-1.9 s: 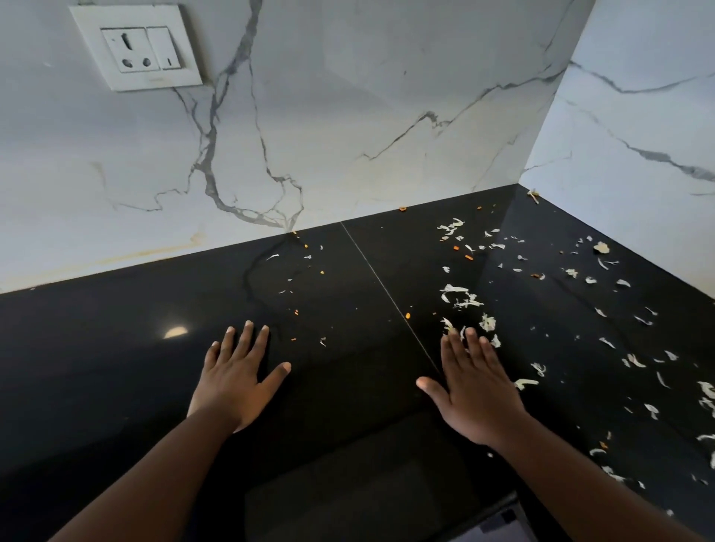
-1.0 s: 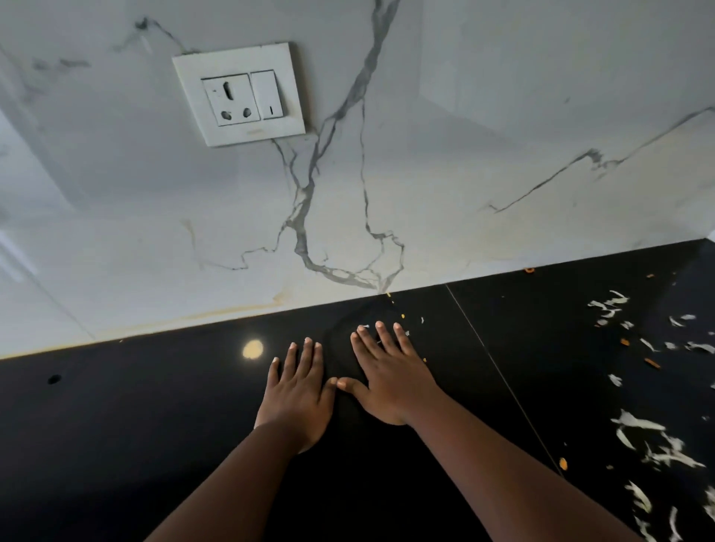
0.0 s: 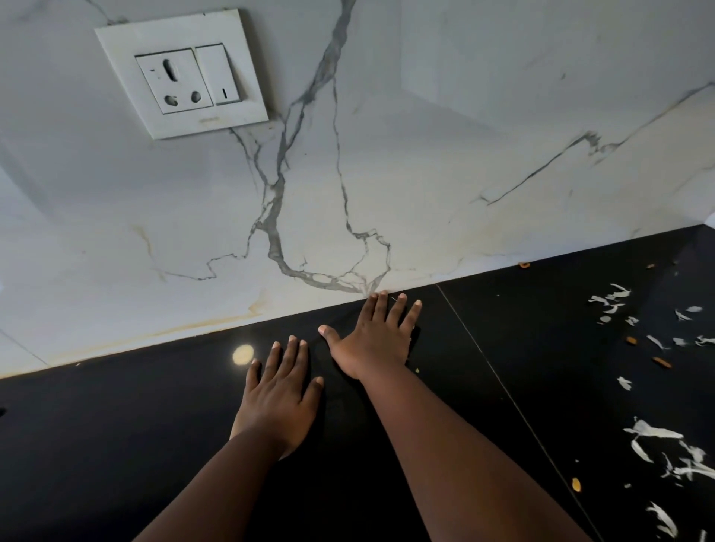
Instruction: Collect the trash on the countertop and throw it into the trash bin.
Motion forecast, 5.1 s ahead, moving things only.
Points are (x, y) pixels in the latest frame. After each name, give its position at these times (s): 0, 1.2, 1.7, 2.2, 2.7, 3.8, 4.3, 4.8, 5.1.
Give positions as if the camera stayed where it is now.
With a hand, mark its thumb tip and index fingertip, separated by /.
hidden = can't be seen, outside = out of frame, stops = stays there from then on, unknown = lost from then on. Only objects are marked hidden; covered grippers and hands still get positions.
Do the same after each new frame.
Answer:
left hand: (317, 371)/(302, 332) (316, 383)/(296, 350) (530, 394)/(548, 418) (399, 471)/(410, 442) outside outside outside/(315, 496) outside/(653, 524) outside/(373, 471)
right hand: (324, 323)/(379, 289) (640, 534)/(645, 488) outside/(597, 493) outside/(586, 512) unknown

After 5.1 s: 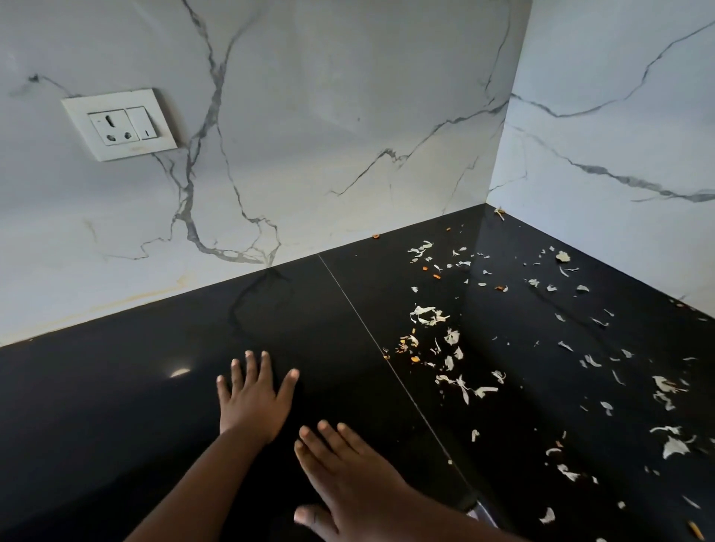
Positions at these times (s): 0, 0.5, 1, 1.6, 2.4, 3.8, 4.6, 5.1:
left hand: (294, 370)/(263, 348) (293, 377)/(263, 343) (258, 350)/(241, 326) (259, 351)/(243, 327) (325, 331)/(309, 308) (327, 329)/(312, 303) (386, 249)/(366, 229) (413, 243)/(393, 226)
right hand: (299, 491)/(310, 451) (392, 393)/(421, 372) (270, 358)/(281, 326) (267, 408)/(295, 362) (334, 427)/(356, 394) (378, 300)/(397, 276) (417, 252)/(442, 236) (530, 315)/(553, 273)

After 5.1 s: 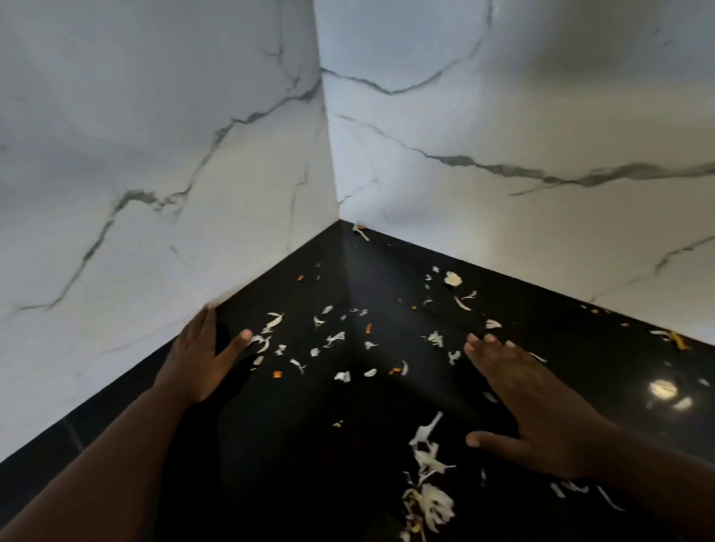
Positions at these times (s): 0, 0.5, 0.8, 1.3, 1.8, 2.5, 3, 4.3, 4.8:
white and orange vegetable scraps: (427, 486) (427, 486) (427, 486) (427, 477) (414, 480) (408, 466) stops
left hand: (249, 333)/(212, 305) (315, 401)/(310, 344) (265, 325)/(245, 289) (356, 430)/(366, 358) (307, 423)/(290, 339) (363, 385)/(327, 325) (359, 381)/(330, 323) (366, 238)/(348, 214) (399, 251)/(379, 231)
right hand: (461, 433)/(463, 335) (460, 421)/(466, 330) (463, 423)/(459, 333) (460, 424)/(454, 337) (461, 421)/(453, 338) (461, 422)/(464, 331) (539, 346)/(534, 291) (535, 349)/(531, 293) unknown

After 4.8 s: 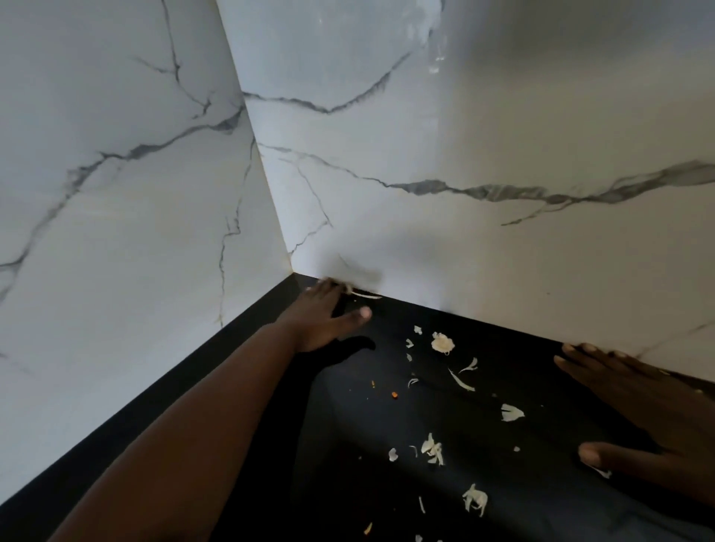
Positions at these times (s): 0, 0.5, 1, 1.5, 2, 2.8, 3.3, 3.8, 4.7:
white and orange vegetable scraps: (433, 464) (448, 467) (476, 510) (445, 502) (468, 514) (469, 540) outside outside outside
left hand: (370, 309)/(344, 283) (470, 352)/(448, 306) (575, 475)/(550, 388) (291, 340)/(265, 308) outside/(463, 456) (644, 461)/(578, 378) outside unknown

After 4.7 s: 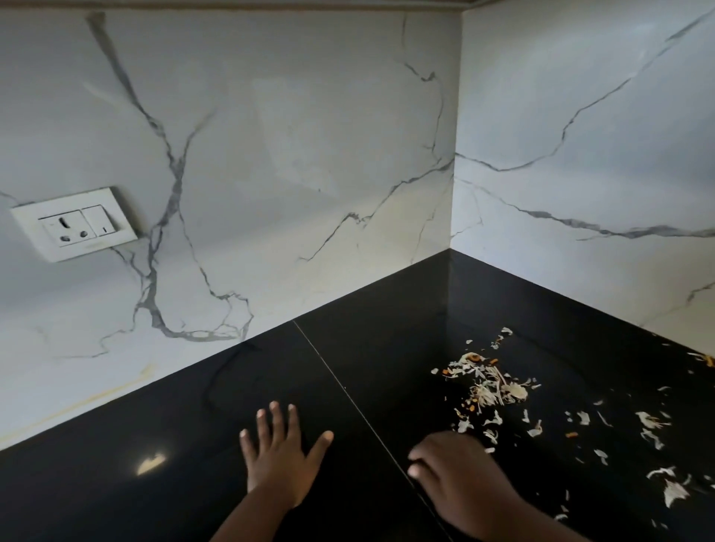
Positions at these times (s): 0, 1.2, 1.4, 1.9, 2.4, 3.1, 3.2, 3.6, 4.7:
white and orange vegetable scraps: (487, 386) (487, 386) (487, 386) (487, 386) (487, 386) (490, 387) (497, 385) (508, 383) (562, 465)
left hand: (335, 427)/(291, 396) (317, 436)/(323, 416) (348, 457)/(343, 463) (396, 398)/(367, 370) (376, 389)/(362, 362) (377, 386)/(365, 359) (375, 387)/(363, 359) (378, 388)/(365, 362) (387, 394)/(365, 367)
right hand: (408, 463)/(402, 460) (415, 521)/(431, 470) outside/(430, 518) outside/(427, 512) (393, 403)/(398, 366) (405, 333)/(446, 317) (411, 330)/(455, 315) (446, 322)/(506, 318) (528, 438)/(582, 427)

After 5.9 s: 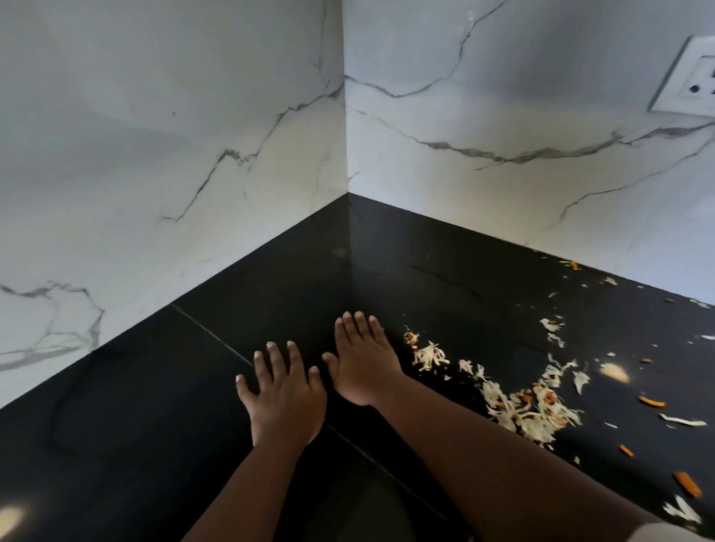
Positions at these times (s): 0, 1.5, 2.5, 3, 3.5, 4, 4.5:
white and orange vegetable scraps: (525, 405) (687, 521) outside (677, 504) (672, 508) stops
left hand: (311, 364)/(287, 337) (333, 406)/(308, 373) (590, 478)/(540, 412) (559, 460)/(536, 408) (559, 465)/(534, 414) (647, 526)/(577, 451) (632, 490)/(539, 419)
right hand: (326, 351)/(340, 314) (549, 451)/(617, 422) outside outside outside outside outside

